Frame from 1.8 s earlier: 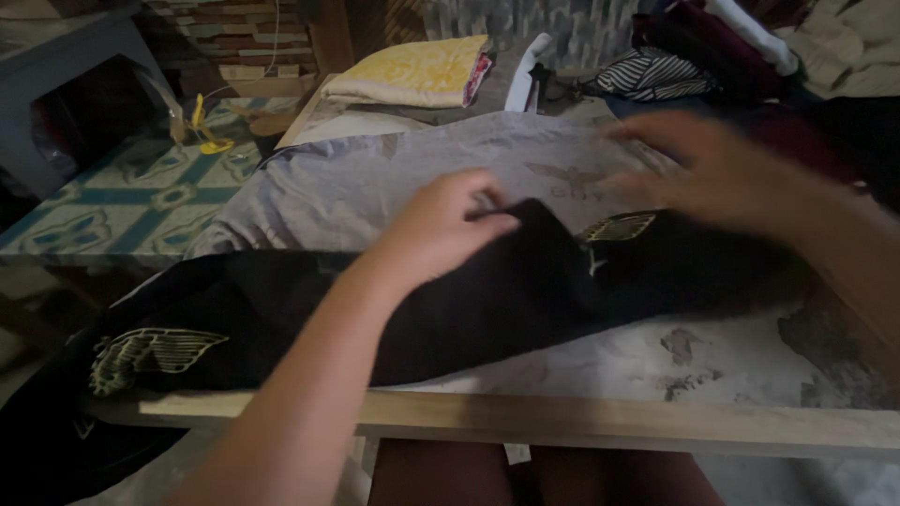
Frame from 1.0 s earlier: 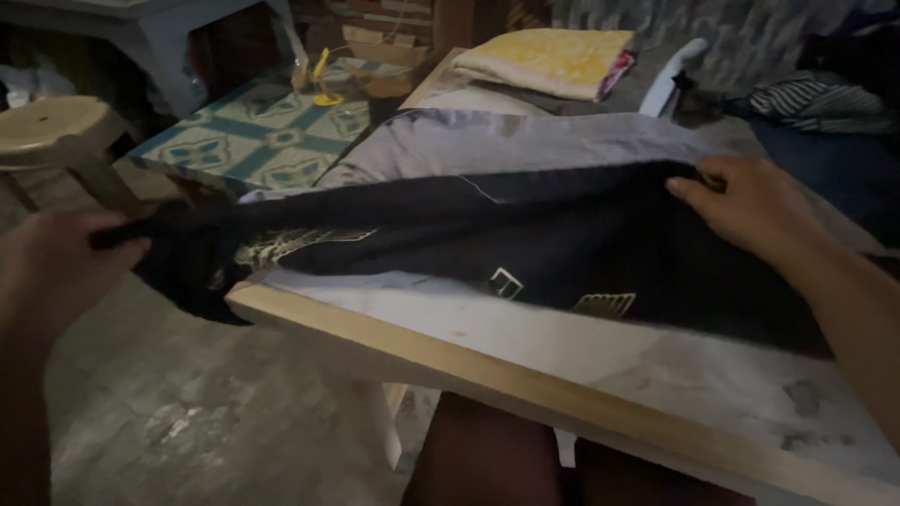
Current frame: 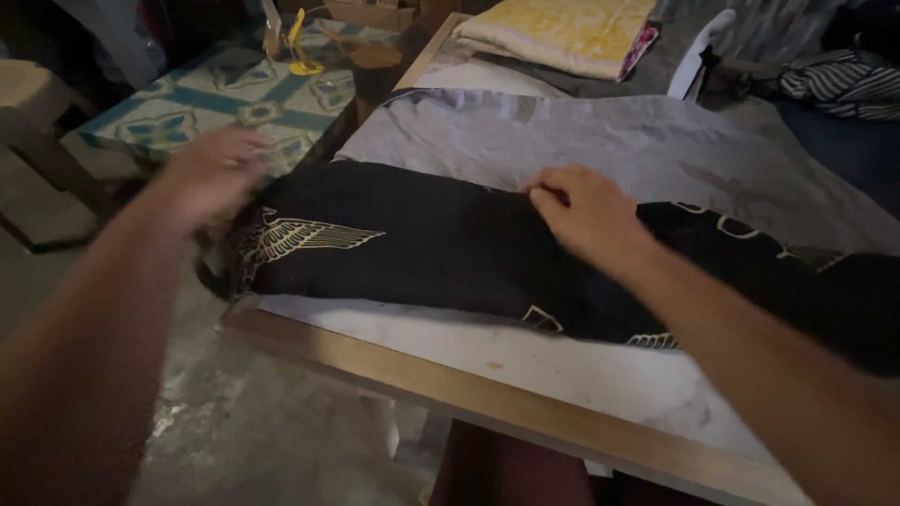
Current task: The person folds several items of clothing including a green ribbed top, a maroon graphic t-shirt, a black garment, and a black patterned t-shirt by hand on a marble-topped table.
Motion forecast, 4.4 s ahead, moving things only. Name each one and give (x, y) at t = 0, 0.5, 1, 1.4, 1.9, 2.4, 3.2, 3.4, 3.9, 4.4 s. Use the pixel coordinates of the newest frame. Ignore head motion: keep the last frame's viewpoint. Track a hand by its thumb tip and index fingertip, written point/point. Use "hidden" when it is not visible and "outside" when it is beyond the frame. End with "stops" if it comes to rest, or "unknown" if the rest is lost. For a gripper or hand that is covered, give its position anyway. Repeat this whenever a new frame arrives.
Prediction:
black garment with gold eagle print: (520, 239) (524, 233) (510, 275) (504, 208) (518, 237) (527, 251) (490, 270) (489, 268) (495, 242) (519, 233)
left hand: (247, 168)/(249, 150) (259, 152)/(249, 156) (275, 189)/(277, 184) (266, 230)/(242, 255) (292, 247)/(267, 248) (190, 259)/(186, 268) (227, 243)/(207, 206) (139, 282)/(118, 240) (58, 308)/(37, 310) (67, 101)/(77, 107)
right hand: (532, 193)/(527, 189) (548, 196)/(558, 184) (486, 248)/(491, 254) (422, 320)/(432, 338) (383, 374)/(374, 322) (351, 355)/(334, 328) (376, 194)/(385, 178) (371, 196)/(380, 180) (410, 160)/(412, 151) (497, 172)/(505, 185)

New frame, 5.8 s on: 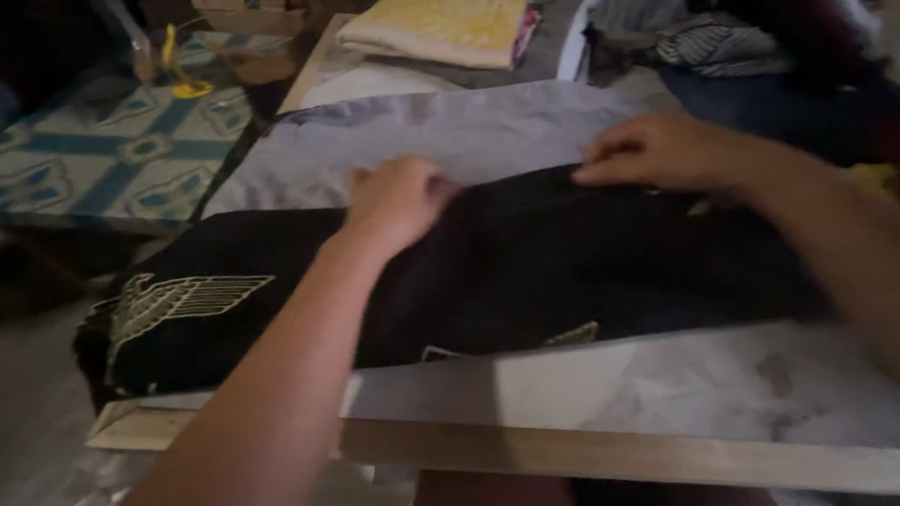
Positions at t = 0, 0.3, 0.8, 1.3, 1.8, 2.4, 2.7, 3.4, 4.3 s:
black garment with gold eagle print: (485, 232) (489, 221) (490, 219) (503, 231) (528, 234) (541, 224) (482, 235) (485, 243) (492, 243)
left hand: (456, 194)/(450, 195) (461, 182)/(446, 188) (448, 179)/(435, 185) (450, 207)/(452, 197) (531, 254)/(505, 207) (545, 257)/(519, 210) (294, 220)/(276, 188) (112, 394)/(158, 416) outside/(35, 272)
right hand: (591, 182)/(597, 179) (752, 194)/(783, 181) (766, 173)/(787, 160) (725, 168)/(742, 141) (640, 238)/(651, 196) (553, 230)/(566, 183) (559, 232)/(562, 186) (300, 384)/(306, 321) (337, 232)/(342, 216)

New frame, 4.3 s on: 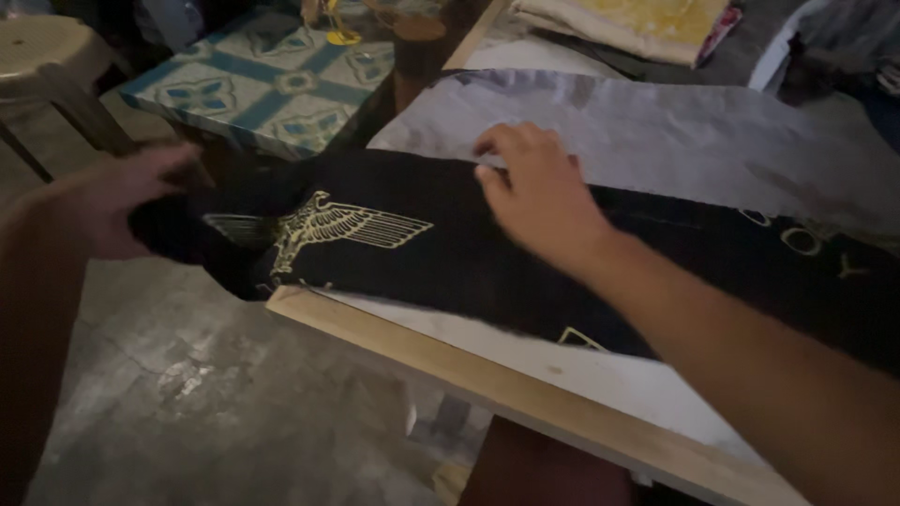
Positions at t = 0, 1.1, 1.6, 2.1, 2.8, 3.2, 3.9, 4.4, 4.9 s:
black garment with gold eagle print: (619, 218) (552, 234) (538, 225) (603, 217) (619, 235) (600, 238) (586, 230) (588, 235) (603, 242)
left hand: (179, 152)/(198, 165) (202, 108)/(195, 114) (337, 133)/(335, 116) (502, 178)/(483, 136) (453, 92)/(451, 51) (406, 72)/(409, 64) (263, 153)/(265, 142) (254, 192)/(261, 169) (569, 189)/(564, 153)
right hand: (476, 175)/(481, 161) (538, 144)/(557, 156) (544, 148)/(545, 123) (727, 216)/(741, 185) (828, 117)/(829, 75) (810, 118)/(819, 83) outside outside outside

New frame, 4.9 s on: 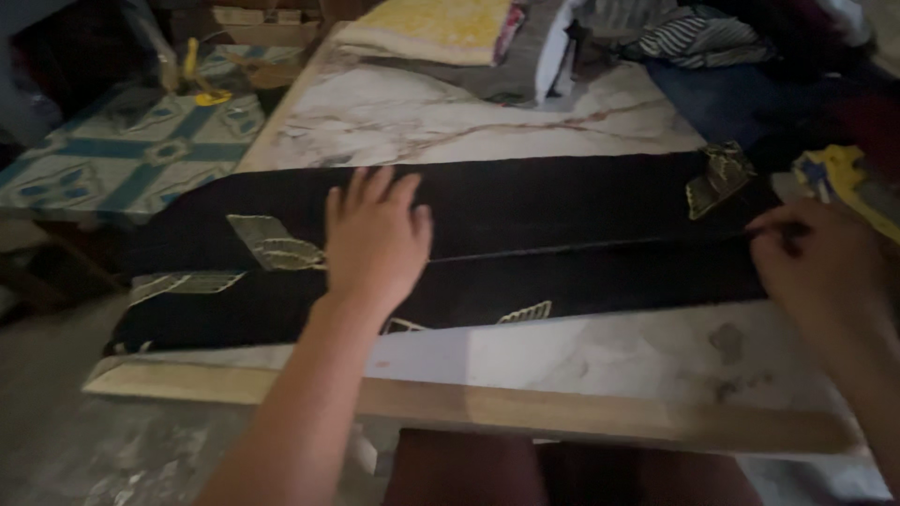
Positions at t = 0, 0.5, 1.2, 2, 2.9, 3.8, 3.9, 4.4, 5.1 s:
black garment with gold eagle print: (464, 246) (482, 253) (463, 259) (441, 244) (503, 240) (468, 250) (466, 251) (481, 252) (469, 253)
left hand: (417, 207)/(407, 175) (482, 223)/(463, 182) (507, 275)/(495, 227) (328, 251)/(325, 233) (482, 236)/(470, 192) (82, 207)/(84, 182) (76, 219)/(104, 192) (145, 177)/(172, 201) (301, 183)/(294, 172)
right hand: (771, 240)/(766, 235) (587, 214)/(589, 183) (703, 198)/(731, 176) (607, 183)/(643, 149) (559, 221)/(557, 176) (346, 235)/(345, 199) (344, 226)/(348, 206) (382, 187)/(389, 178) (399, 182)/(398, 145)

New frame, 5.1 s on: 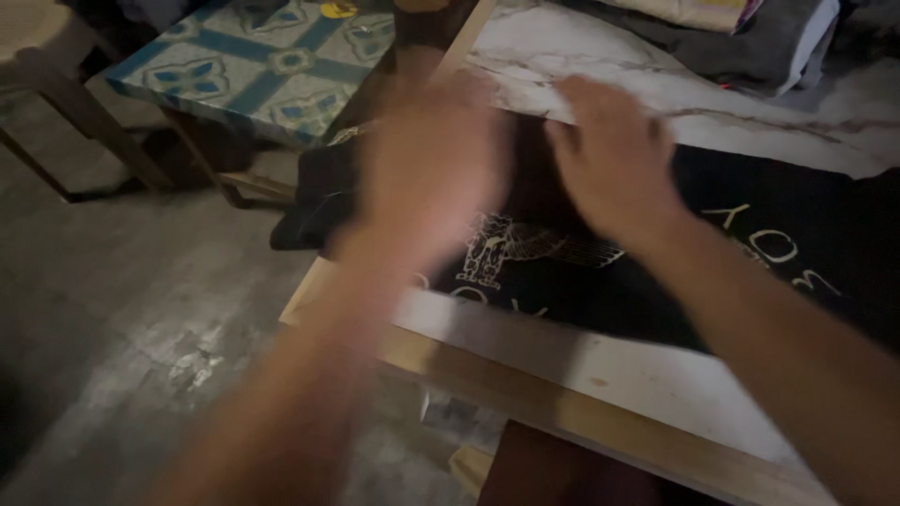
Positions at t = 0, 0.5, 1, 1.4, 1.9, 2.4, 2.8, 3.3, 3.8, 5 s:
black garment with gold eagle print: (633, 246) (645, 246) (632, 236) (650, 238) (731, 241) (740, 247) (722, 242) (701, 217) (699, 229) (677, 228)
left hand: (464, 125)/(452, 109) (360, 143)/(341, 164) (253, 134)/(259, 161) (363, 52)/(361, 58) (671, 105)/(703, 116) (627, 209)/(614, 149) (524, 121)/(481, 104) (520, 125)/(492, 78) (507, 166)/(502, 114) (758, 223)/(718, 157)
right hand: (562, 143)/(569, 98) (532, 180)/(546, 131) (495, 182)/(518, 123) (533, 113)/(527, 110) (714, 113)/(692, 149) (761, 203)/(821, 158) (777, 186)/(789, 194) (719, 184)/(762, 148) (546, 135)/(567, 99) outside

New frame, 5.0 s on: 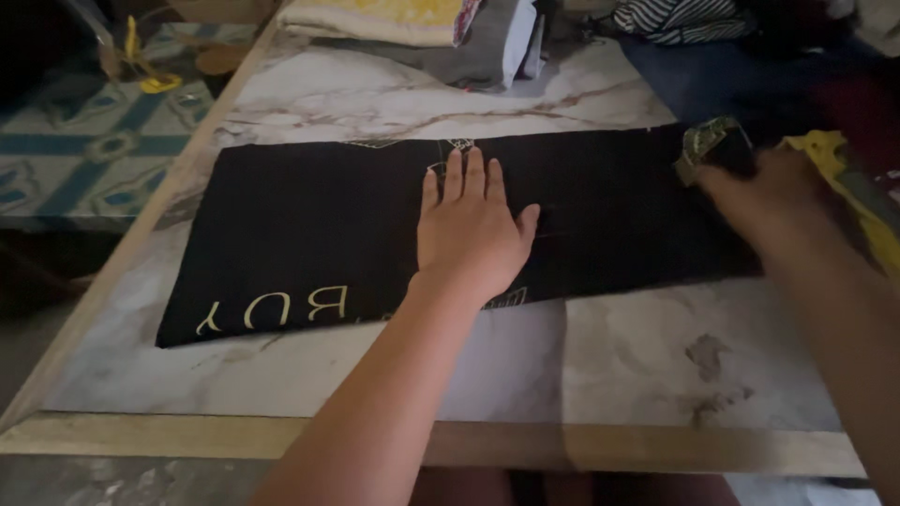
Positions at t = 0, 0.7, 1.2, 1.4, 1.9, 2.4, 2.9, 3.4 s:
black garment with gold eagle print: (485, 225) (373, 221) (381, 239) (380, 239) (372, 240) (369, 245) (424, 145) (451, 165)
left hand: (526, 206)/(486, 159) (252, 92)/(287, 113) (250, 174)/(229, 189) (250, 153)/(235, 159) (236, 183)/(197, 170) (218, 208)/(170, 186) (300, 102)/(286, 99) (245, 120)/(263, 109)
right hand: (691, 171)/(751, 154) (351, 124)/(335, 123) (438, 139)/(437, 117) (450, 143)/(460, 141) (392, 162)/(401, 124) (410, 219)/(432, 167) (529, 106)/(543, 107) (626, 121)/(591, 128)

